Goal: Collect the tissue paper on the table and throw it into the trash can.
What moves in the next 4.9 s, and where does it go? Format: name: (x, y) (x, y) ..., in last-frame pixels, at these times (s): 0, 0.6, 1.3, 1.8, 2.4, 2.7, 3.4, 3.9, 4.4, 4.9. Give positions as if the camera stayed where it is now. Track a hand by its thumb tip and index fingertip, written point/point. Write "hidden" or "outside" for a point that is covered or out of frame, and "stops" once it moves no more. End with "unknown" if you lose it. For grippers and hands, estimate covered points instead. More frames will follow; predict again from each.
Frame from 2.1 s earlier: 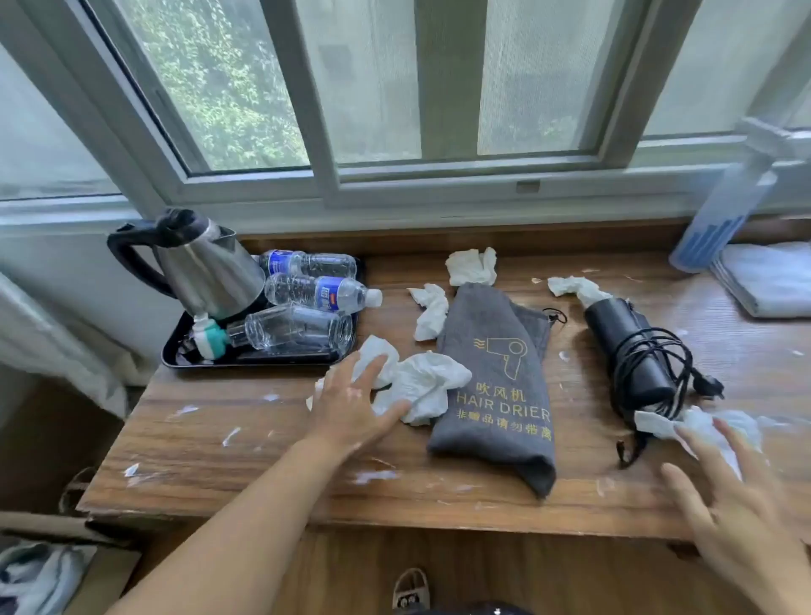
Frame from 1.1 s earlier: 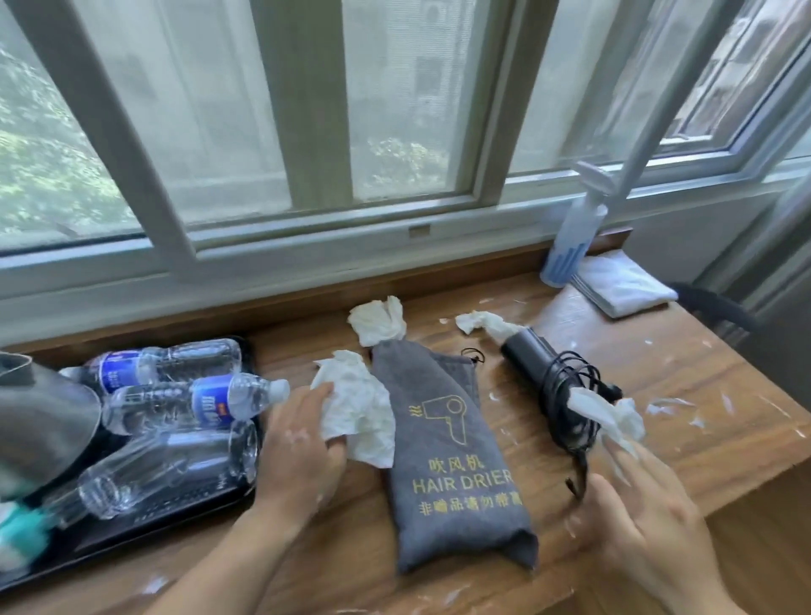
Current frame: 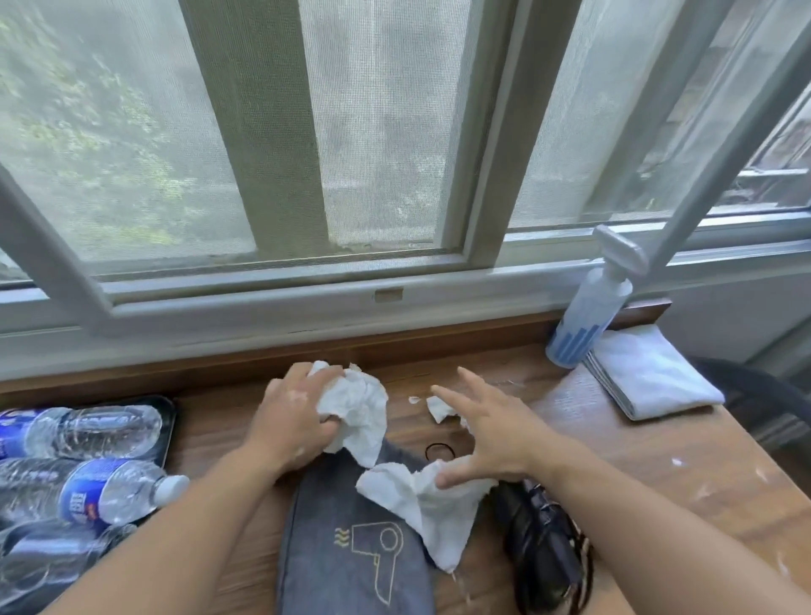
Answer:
large crumpled white tissue: (355, 408) (394, 432) (418, 420) (450, 533) outside outside outside outside outside outside
crumpled white tissue: (428, 503) (445, 498) hidden hidden hidden hidden hidden hidden hidden hidden
crumpled white tissue: (442, 408) (442, 439) hidden hidden hidden hidden hidden hidden hidden hidden
left hand: (334, 420)/(337, 371) (419, 465)/(395, 398) (412, 435)/(423, 394) (499, 583)/(481, 478) outside outside outside outside outside outside
right hand: (434, 481)/(434, 379) (440, 451)/(428, 419) (444, 447)/(433, 372) (461, 597)/(463, 474) outside outside outside outside outside outside

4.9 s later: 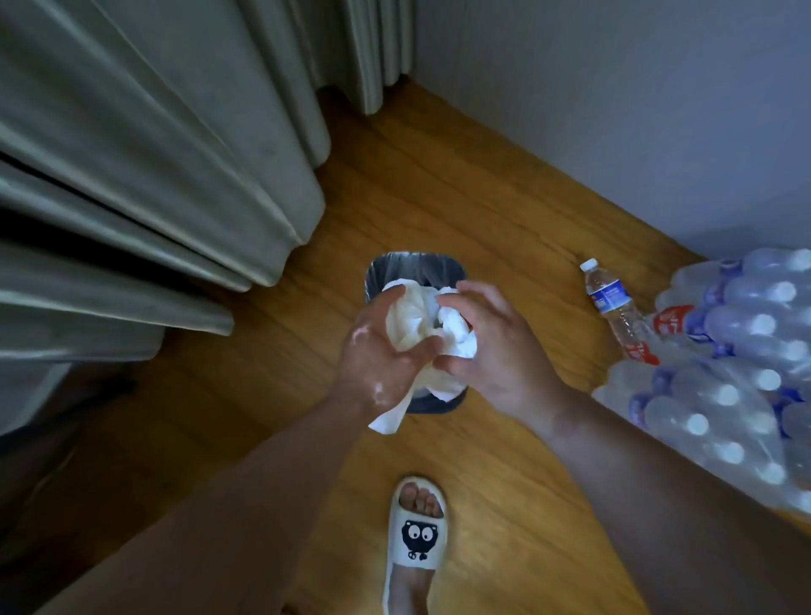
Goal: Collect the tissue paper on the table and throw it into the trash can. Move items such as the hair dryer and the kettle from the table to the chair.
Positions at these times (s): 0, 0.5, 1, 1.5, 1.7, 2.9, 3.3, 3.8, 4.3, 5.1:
left hand: (442, 339)/(414, 293) (412, 337)/(376, 276) unknown

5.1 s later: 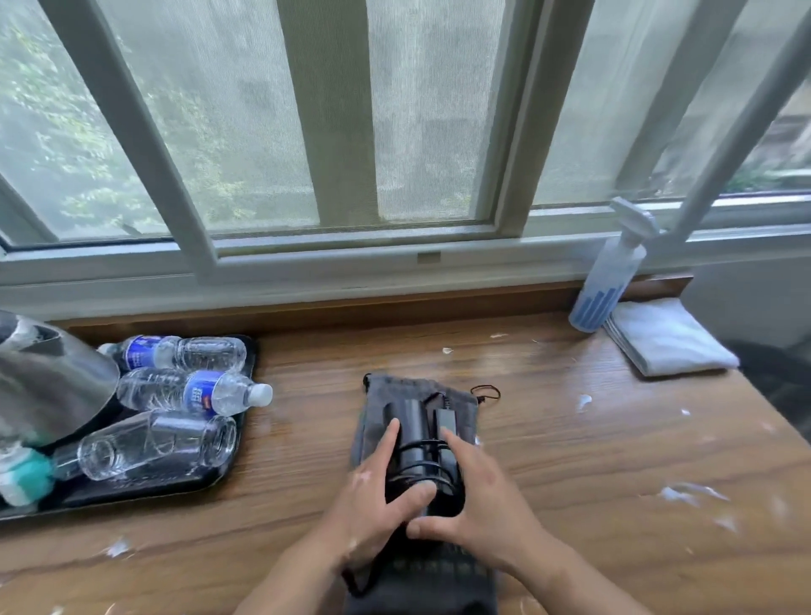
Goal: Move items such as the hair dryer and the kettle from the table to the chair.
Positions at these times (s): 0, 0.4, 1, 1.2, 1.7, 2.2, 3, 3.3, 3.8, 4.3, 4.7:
black hair dryer with cord: (418, 454) (423, 465) (423, 461) (415, 467) (280, 400) (127, 354) (108, 368) stops
gray hair dryer pouch: (418, 488) (418, 488) (422, 510) (417, 509) (293, 444) (140, 406) (128, 412) (118, 413) stops
black tray: (120, 437) (120, 437) (120, 437) (120, 437) (120, 437) (120, 437) (120, 437) (120, 437) (120, 437) (134, 450) (127, 452)
steel electric kettle: (48, 380) (48, 380) (48, 380) (48, 380) (48, 380) (48, 380) (48, 380) (48, 380) (48, 380) (48, 380) (23, 377)
clear bottle with teal lid: (127, 449) (127, 449) (127, 449) (127, 449) (127, 449) (127, 449) (127, 449) (127, 449) (127, 449) (127, 449) (30, 477)
left hand: (435, 482)/(400, 414) (408, 489)/(374, 426) (449, 518)/(395, 419) (439, 527)/(387, 426) (259, 444)/(246, 363) (78, 368)/(93, 321) (31, 426)/(68, 363) outside outside outside outside
right hand: (408, 528)/(443, 419) (445, 563)/(473, 440) (431, 551)/(450, 430) (429, 562)/(443, 430) (261, 496)/(308, 360) (95, 400)/(163, 315) (90, 401)/(170, 331) (126, 436)/(178, 356) (135, 472)/(192, 390) (134, 493)/(204, 381) (136, 479)/(206, 373)

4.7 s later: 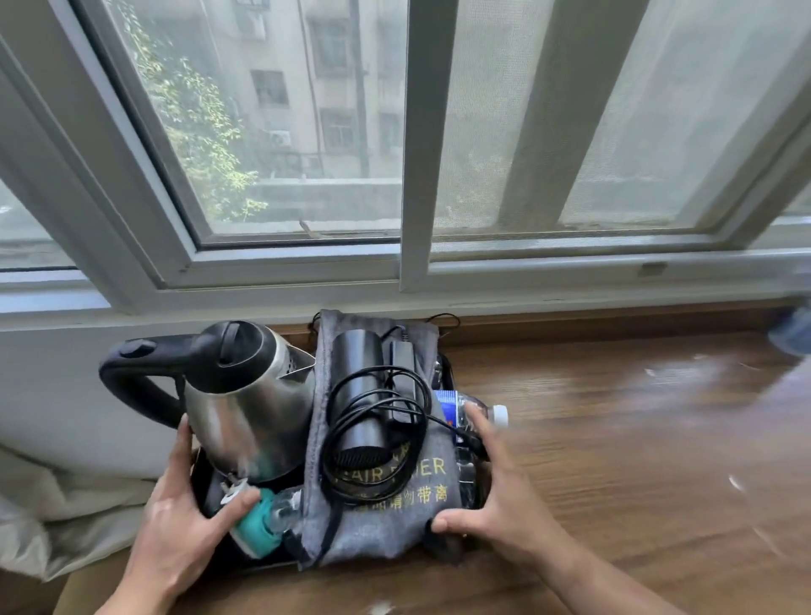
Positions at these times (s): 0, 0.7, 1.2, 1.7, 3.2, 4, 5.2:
black hair dryer with cord: (370, 403) (379, 410) (459, 426) (726, 479) outside outside outside
gray hair dryer pouch: (378, 446) (389, 459) (467, 483) (732, 547) outside outside outside
black tray: (329, 482) (330, 499) (385, 512) (568, 547) outside outside outside
steel electric kettle: (247, 399) (251, 414) (303, 414) (525, 431) outside outside outside
water bottle with blue label: (454, 410) (467, 416) (560, 435) outside outside outside outside
clear bottle with teal lid: (266, 517) (271, 531) (318, 534) (485, 558) outside outside outside
left hand: (255, 502)/(199, 407) (255, 518)/(191, 422) (315, 552)/(235, 426) (569, 614)/(461, 442) outside outside outside
right hand: (426, 533)/(457, 402) (438, 549)/(468, 413) (524, 585)/(561, 429) outside outside outside outside

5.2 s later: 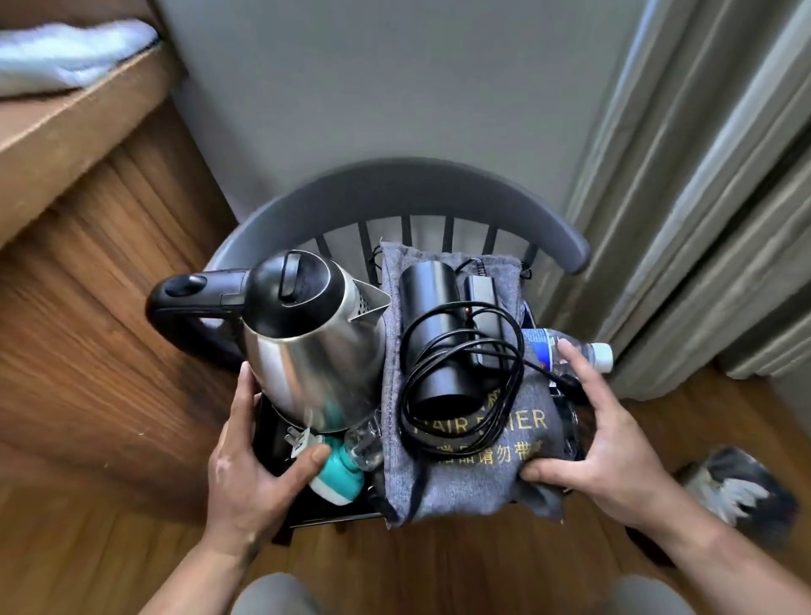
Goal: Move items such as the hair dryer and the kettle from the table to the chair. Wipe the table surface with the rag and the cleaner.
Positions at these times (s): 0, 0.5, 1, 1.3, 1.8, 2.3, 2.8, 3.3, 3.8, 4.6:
black hair dryer with cord: (446, 342) (440, 374) (430, 363) (433, 360) (431, 359) (436, 349) stops
gray hair dryer pouch: (463, 391) (452, 413) (441, 401) (443, 397) (444, 395) (448, 381) stops
black tray: (405, 437) (408, 443) (405, 426) (407, 419) stops
steel electric kettle: (310, 340) (340, 376) (338, 365) (345, 361) (345, 360) (352, 351) stops
water bottle with blue label: (553, 351) (515, 380) (499, 369) (499, 366) stops
clear bottle with teal lid: (345, 463) (366, 467) (361, 449) (365, 442) stops
left hand: (324, 449)/(252, 360) (352, 461)/(291, 391) (349, 442)/(290, 380) (354, 434)/(300, 375) (351, 429)/(298, 372) (336, 422)/(281, 371) (210, 351)/(182, 342) unknown
right hand: (517, 482)/(548, 349) (493, 478)/(519, 377) (477, 459)/(499, 364) (481, 448)/(499, 360) (480, 448)/(498, 359) (517, 458)/(536, 358) (765, 297)/(633, 257) unknown

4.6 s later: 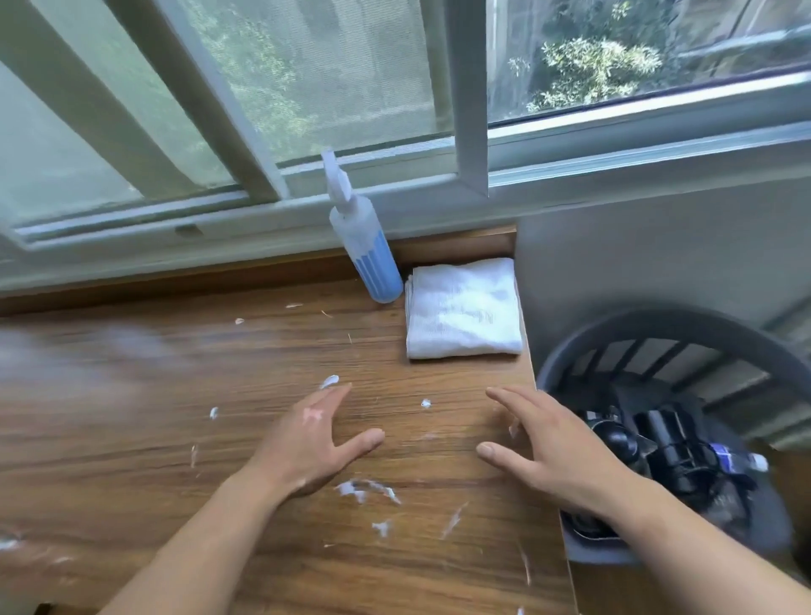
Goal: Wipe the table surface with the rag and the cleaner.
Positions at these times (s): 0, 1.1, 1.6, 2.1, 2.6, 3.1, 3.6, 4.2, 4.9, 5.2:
white and blue spray bottle: (365, 243) (349, 260) (284, 354) (277, 409) (280, 408) (279, 418) (265, 419) (276, 442) (319, 500) (303, 503)
folded white rag: (464, 308) (464, 308) (454, 308) (464, 320) (466, 324) (465, 326) (455, 329) (450, 314) (469, 332) (454, 378)
left hand: (380, 434)/(349, 379) (364, 255)/(343, 240) (294, 343)/(274, 272) (294, 390)/(305, 340) (291, 382)/(306, 358) (292, 397)/(308, 368) (267, 400)/(295, 359) (278, 429)/(307, 373) (321, 514)/(358, 456) (310, 514)/(345, 460)
right hand: (482, 446)/(485, 387) (433, 398)/(458, 344) (433, 335)/(439, 298) (427, 344)/(451, 309) (429, 362)/(458, 338) (415, 341)/(434, 296) (398, 366)/(408, 327) (396, 333)/(406, 319) (429, 317)/(430, 313) (404, 413)/(410, 390)

